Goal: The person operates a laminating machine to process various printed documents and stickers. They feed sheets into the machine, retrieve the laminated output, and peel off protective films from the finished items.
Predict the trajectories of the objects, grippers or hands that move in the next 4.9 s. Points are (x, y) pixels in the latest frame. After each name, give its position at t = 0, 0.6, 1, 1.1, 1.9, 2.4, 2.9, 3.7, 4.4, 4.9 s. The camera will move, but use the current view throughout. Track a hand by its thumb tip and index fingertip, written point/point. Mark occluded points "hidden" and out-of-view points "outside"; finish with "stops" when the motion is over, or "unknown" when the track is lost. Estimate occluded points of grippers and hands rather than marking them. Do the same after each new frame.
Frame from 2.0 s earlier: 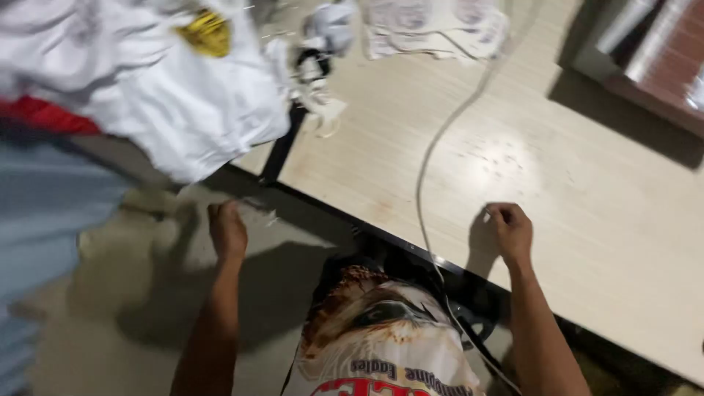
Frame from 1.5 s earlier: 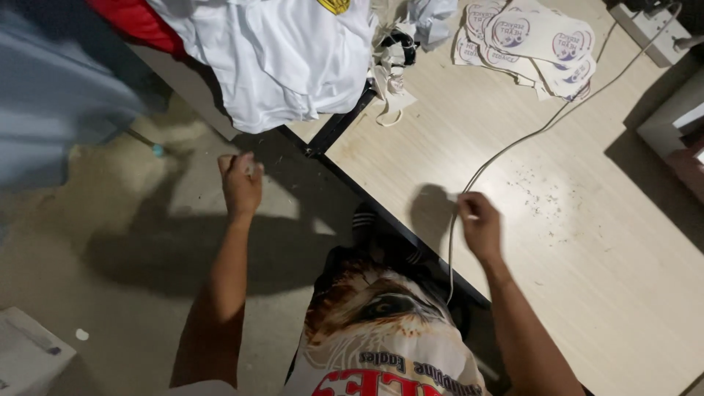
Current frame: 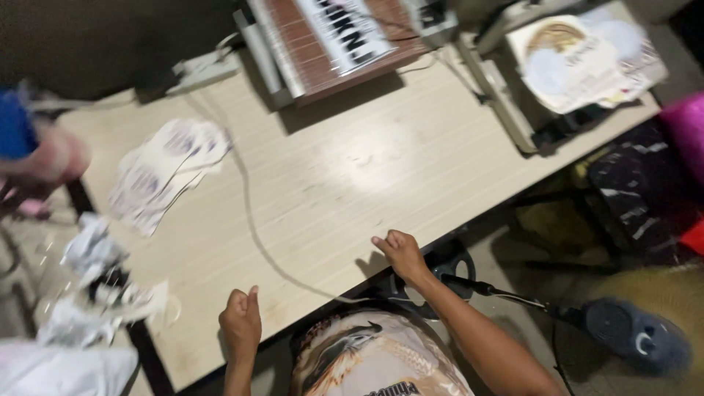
stack of printed sheets with gold seal: (567, 64) (567, 64) (567, 64) (567, 64) (558, 75) (575, 73) (577, 75) (325, 24) (264, 41) (260, 49)
black power cord: (440, 57) (440, 57) (440, 57) (440, 57) (440, 57) (440, 57) (440, 57) (440, 57) (399, 22) outside
left hand: (252, 290)/(245, 312) (341, 234)/(330, 240) (337, 229)/(329, 231) (333, 228)/(328, 231) (328, 236)/(325, 241) (331, 223)/(329, 223) (389, 161)/(391, 157) (292, 69)/(290, 61) (243, 93)/(235, 83) (242, 97)/(236, 86)
right hand: (374, 239)/(397, 250) (466, 164)/(467, 172) (514, 145)/(505, 143) (541, 136)/(530, 137) (553, 113)/(540, 112) (563, 112)/(566, 104) (571, 139)/(574, 126) (385, 50)/(375, 46) (361, 25)/(359, 28) (376, 15)/(381, 1)

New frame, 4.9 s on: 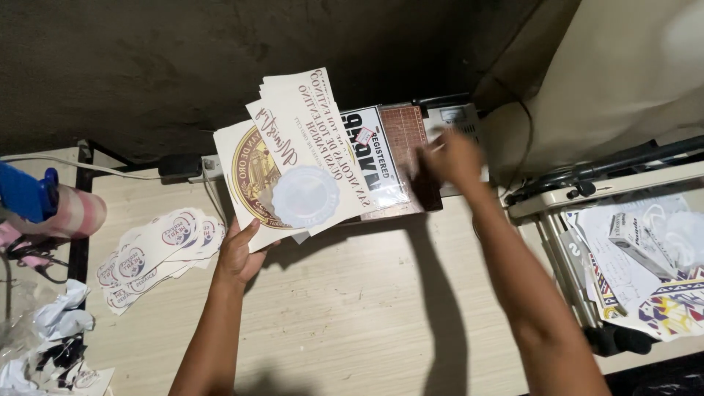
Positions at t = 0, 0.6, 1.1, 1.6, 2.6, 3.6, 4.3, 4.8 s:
stack of printed sheets with gold seal: (295, 163) (305, 157) (331, 154) (334, 167) (357, 168) stops
959KNJ license plate: (372, 160) (404, 150) (420, 132) (413, 150) stops
black power cord: (517, 121) (521, 193) stops
small white Panda box: (646, 244) (646, 244) (646, 244) (646, 244) outside outside stops
handwritten white note: (619, 255) (619, 255) (619, 255) (619, 255) (619, 255) (619, 255) (620, 244) (634, 254)
left hand: (257, 220)/(258, 201) (268, 210)/(267, 189) (295, 195)/(296, 178) (296, 195)/(282, 170) (419, 281)/(422, 258) (512, 366)/(520, 349) (503, 370)/(511, 341) (505, 370)/(512, 343)
right hand: (424, 151)/(434, 134) (435, 167)/(444, 169) (461, 154)/(457, 153) (467, 208)/(475, 196) outside outside (646, 275)/(671, 285) (672, 289)/(678, 293)

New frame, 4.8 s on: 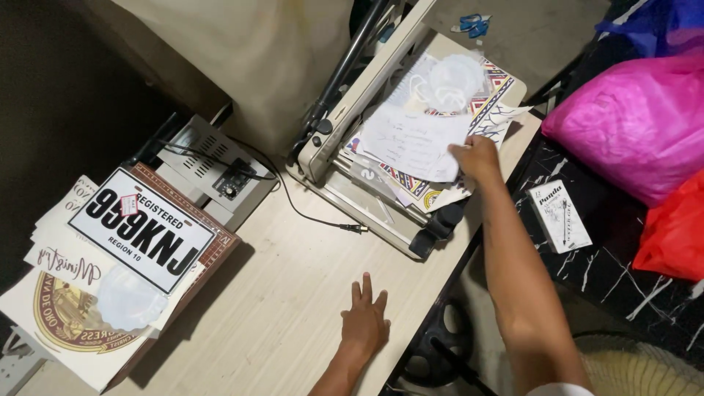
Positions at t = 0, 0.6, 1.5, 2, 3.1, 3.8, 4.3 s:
handwritten white note: (412, 143) (567, 201) (572, 210) stops
zigzag patterned strip: (468, 110) (468, 110) (446, 124) (444, 116) (225, 323) (92, 259) (94, 259)
left hand: (388, 322)/(383, 291) (388, 319)/(385, 287) (385, 314)/(384, 283) (391, 304)/(378, 277) outside/(119, 395) outside (250, 341)/(250, 329)
right hand: (449, 150)/(458, 147) (598, 220)/(627, 212) (434, 145)/(439, 149) (459, 129)/(455, 135) (322, 246)/(318, 241) (217, 201)/(221, 208) (320, 232)/(334, 243)

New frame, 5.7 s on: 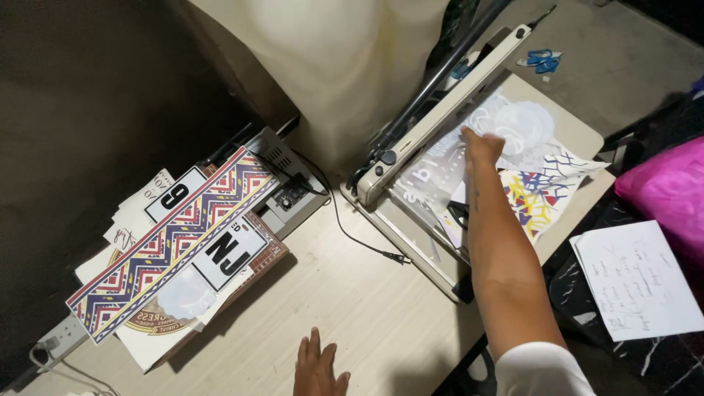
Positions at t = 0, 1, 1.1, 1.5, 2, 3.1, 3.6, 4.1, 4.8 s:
wide translucent film with white logo: (440, 171) (436, 224) (433, 236) (424, 259) (365, 294) (256, 323) (157, 254) (125, 278) (125, 278)
narrow film strip with white lettering: (451, 145) (444, 207) (443, 219) (428, 241) (374, 263) (298, 262) (230, 196) (174, 179) (165, 238)
left hand: (345, 374)/(331, 346) (355, 300)/(352, 288) (373, 274)/(367, 256) (426, 255)/(419, 241) (355, 302)/(354, 258) (237, 336)/(244, 277) (88, 309)/(87, 296) (132, 255)/(115, 223) (117, 276)/(102, 258)
right hand: (463, 126)/(477, 132) (449, 208)/(456, 189) (448, 223)/(458, 199) (432, 245)/(449, 212) (430, 244)/(429, 231) (307, 248)/(304, 231) (237, 195)/(244, 196) (155, 201)/(152, 195) (223, 194)/(227, 181)

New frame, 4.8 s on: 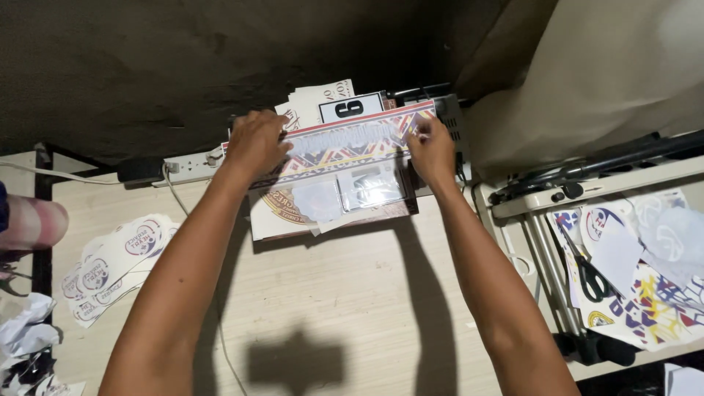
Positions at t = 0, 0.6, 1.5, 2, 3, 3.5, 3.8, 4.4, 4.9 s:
959KNJ license plate: (366, 176) (366, 176) (366, 176) (368, 179) (395, 194) (543, 231) (522, 151) (479, 144) (494, 142)
narrow film strip with white lettering: (341, 140) (320, 139) stops
left hand: (289, 146)/(286, 123) (336, 194)/(331, 155) (338, 196)/(331, 157) (337, 196)/(330, 158) (337, 194)/(331, 155) (338, 191)/(330, 152) (365, 206)/(362, 179) (382, 237)/(382, 213) (407, 244)/(415, 218)
right hand: (409, 133)/(419, 124) (390, 202)/(409, 195) (410, 205)/(416, 207) (409, 189)/(418, 171) (438, 210)/(442, 218) (646, 229)/(634, 216) (565, 186)/(563, 168) (489, 192)/(497, 180) (650, 252)/(675, 252)

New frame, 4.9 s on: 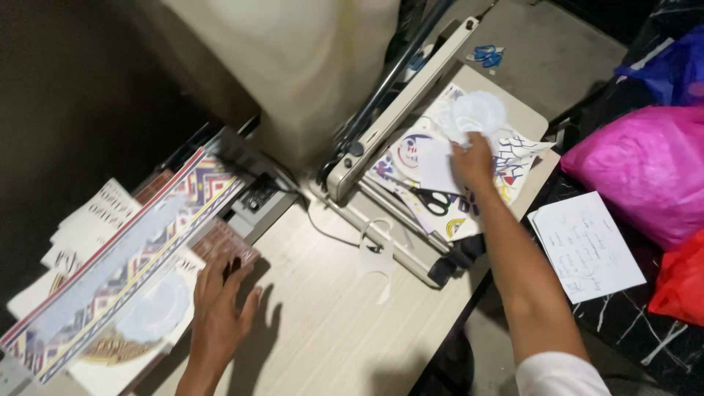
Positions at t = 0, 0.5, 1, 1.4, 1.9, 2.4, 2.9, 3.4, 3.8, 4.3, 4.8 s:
bunch of translucent films with round white seals: (476, 116) (481, 125) (476, 120) (455, 129) (455, 123) (458, 123) (455, 122) (479, 116) (477, 130) (435, 205) (466, 193)
left hand: (259, 292)/(247, 267) (248, 294)/(240, 271) (334, 260)/(333, 240) (355, 258)/(356, 238) (344, 261)/(343, 242) (337, 261)/(336, 245) (336, 262)/(337, 245) (341, 260)/(341, 239) (371, 244)/(368, 225) (387, 203)/(389, 193) (399, 196)/(392, 185)
right hand: (453, 146)/(467, 134) (487, 128)/(530, 119) (484, 131)/(506, 118) (474, 138)/(486, 130) (458, 132)/(485, 117) (479, 116)/(519, 96) (464, 127)/(472, 120) (490, 126)/(492, 124) (489, 142)/(484, 129) (452, 213)/(444, 185) (479, 206)/(471, 183)

